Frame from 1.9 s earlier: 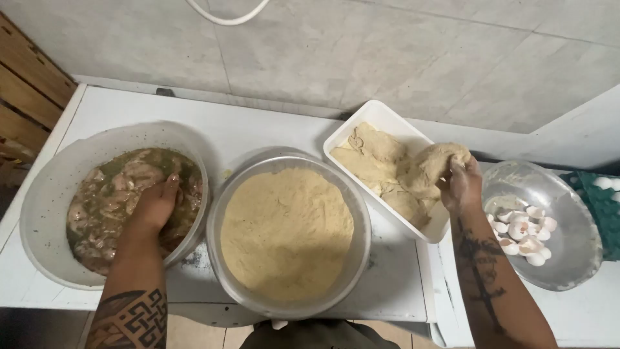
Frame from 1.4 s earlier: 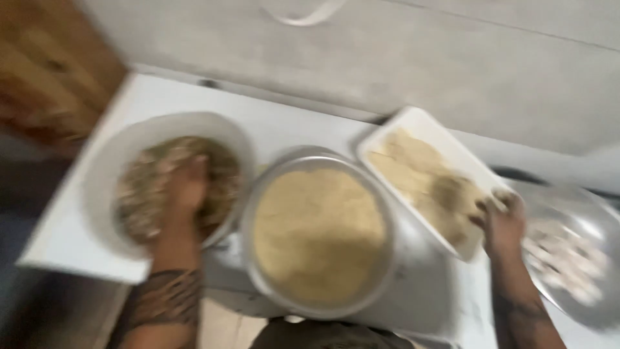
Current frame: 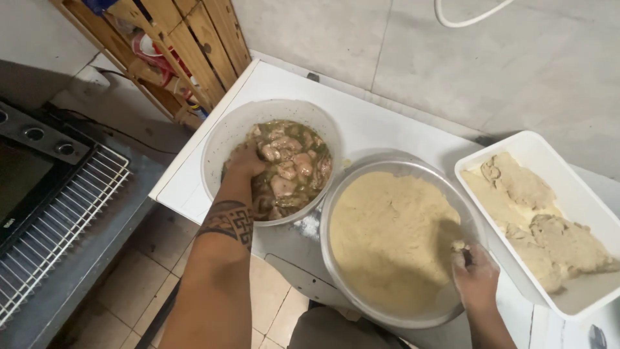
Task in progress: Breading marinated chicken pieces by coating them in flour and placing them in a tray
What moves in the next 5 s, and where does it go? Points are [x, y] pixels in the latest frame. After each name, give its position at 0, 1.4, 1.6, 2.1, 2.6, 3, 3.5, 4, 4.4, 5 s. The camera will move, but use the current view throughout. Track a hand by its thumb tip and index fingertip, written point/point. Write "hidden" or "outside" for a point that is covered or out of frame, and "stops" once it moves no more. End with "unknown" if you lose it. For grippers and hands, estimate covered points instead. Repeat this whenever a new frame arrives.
marinated chicken piece: hidden hidden hidden hidden [288, 157] [276, 150] [274, 148] [301, 151] [408, 227] [403, 235]
left hand: [274, 168]/[252, 140] [268, 147]/[272, 134] [253, 157]/[249, 148] [281, 179]/[270, 154] [287, 152]/[289, 146] [278, 134]/[277, 133] [277, 139]/[276, 131] [305, 141]/[297, 129] [416, 222]/[415, 218] [311, 138]/[302, 141]
right hand: [460, 253]/[458, 247] [458, 256]/[453, 244] [456, 256]/[454, 242] [455, 258]/[453, 246] [455, 259]/[452, 247] [455, 259]/[451, 247] [456, 258]/[452, 245] [448, 256]/[450, 250] [448, 256]/[449, 247] [440, 247]/[450, 234]

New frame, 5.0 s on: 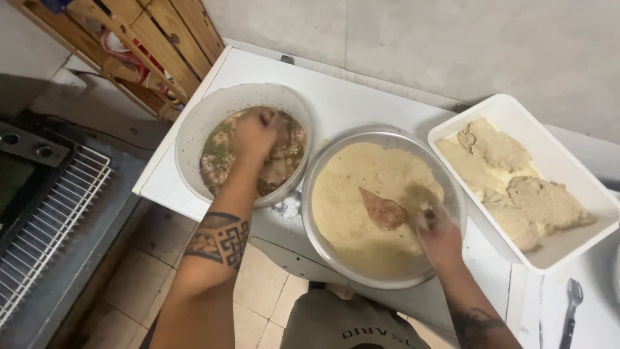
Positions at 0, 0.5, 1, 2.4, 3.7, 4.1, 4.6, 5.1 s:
left hand: [280, 120]/[273, 124] [289, 152]/[263, 129] [283, 153]/[267, 134] [286, 155]/[271, 140] [289, 156]/[271, 138] [289, 154]/[272, 139] [287, 151]/[272, 139] [285, 155]/[277, 139]
right hand: [418, 218]/[427, 205] [357, 183]/[376, 150] [383, 165]/[392, 149] [411, 209]/[416, 194] [389, 210]/[382, 193] [352, 208]/[368, 173] [356, 196]/[377, 160] [364, 185]/[391, 160]

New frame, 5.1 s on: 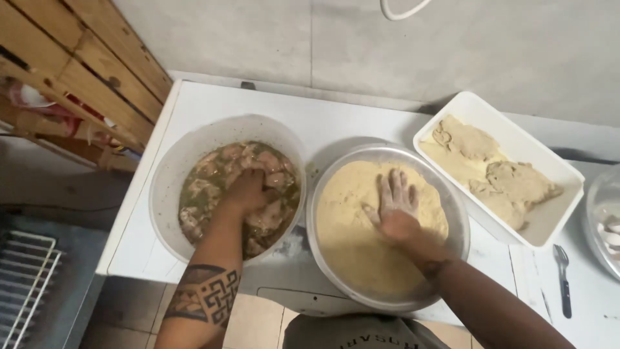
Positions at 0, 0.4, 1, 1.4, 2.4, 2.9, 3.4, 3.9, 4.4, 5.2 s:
right hand: [362, 206]/[381, 176] [361, 204]/[376, 164] [349, 208]/[373, 176] [345, 196]/[365, 166] [356, 210]/[381, 184] [354, 190]/[376, 168] [351, 188]/[364, 167] [322, 191]/[353, 167] [347, 180]/[354, 163] [393, 201]/[399, 184]

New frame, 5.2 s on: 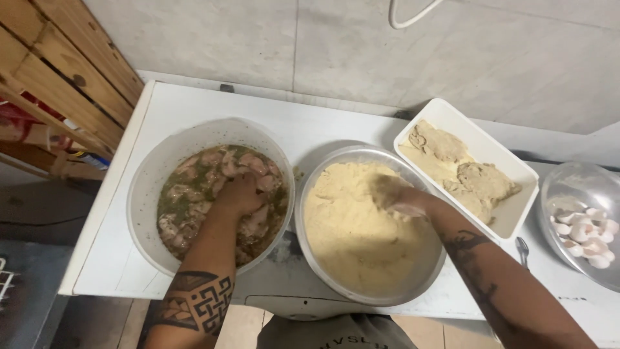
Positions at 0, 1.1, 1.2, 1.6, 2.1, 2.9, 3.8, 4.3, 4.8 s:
right hand: [380, 200]/[384, 184] [371, 245]/[379, 226] [384, 226]/[397, 210] [371, 213]/[371, 225] [372, 195]/[380, 206] [329, 206]/[332, 210] [364, 213]/[367, 221] [386, 200]/[389, 211] [363, 200]/[368, 210]

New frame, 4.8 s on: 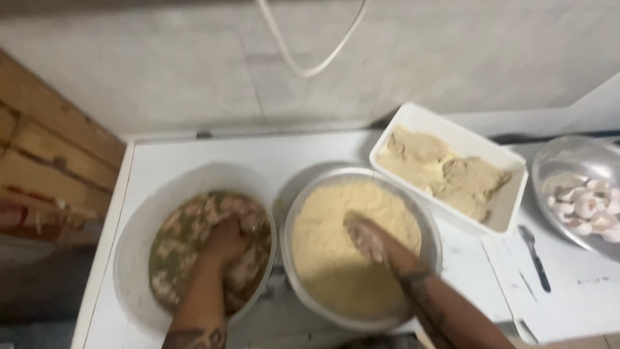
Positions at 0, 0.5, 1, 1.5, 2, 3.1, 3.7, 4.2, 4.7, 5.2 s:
marinated chicken piece: hidden hidden hidden hidden hidden [375, 251] [356, 254] [341, 234] [341, 234] hidden
right hand: [350, 220]/[356, 228] [326, 227]/[325, 229] [314, 226]/[313, 228] [340, 231]/[341, 237] [372, 220]/[379, 227] [388, 254]/[371, 239] [370, 253]/[364, 236] [370, 279]/[367, 242] [325, 246]/[330, 211] [333, 225]/[338, 217]

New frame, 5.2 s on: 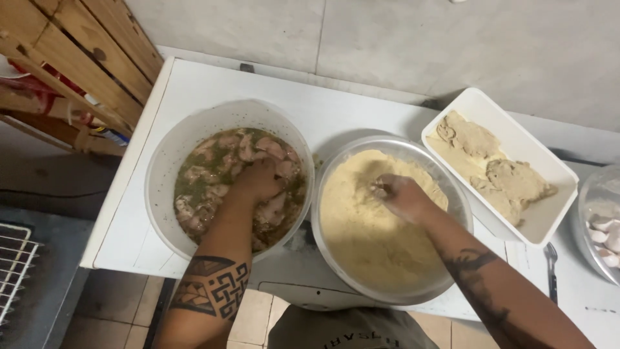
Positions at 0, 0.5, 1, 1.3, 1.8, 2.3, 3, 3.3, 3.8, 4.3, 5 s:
marinated chicken piece: hidden hidden hidden hidden hidden hidden hidden [371, 182] [372, 199] [372, 204] [407, 195]
right hand: [370, 194]/[374, 188] [345, 208]/[355, 179] [350, 200]/[363, 165] [344, 199]/[360, 168] [350, 211]/[362, 179] [352, 204]/[362, 174] [349, 180]/[373, 153] [359, 178]/[376, 151] [380, 188]/[385, 182] [366, 207]/[376, 190] [417, 186]/[420, 179]

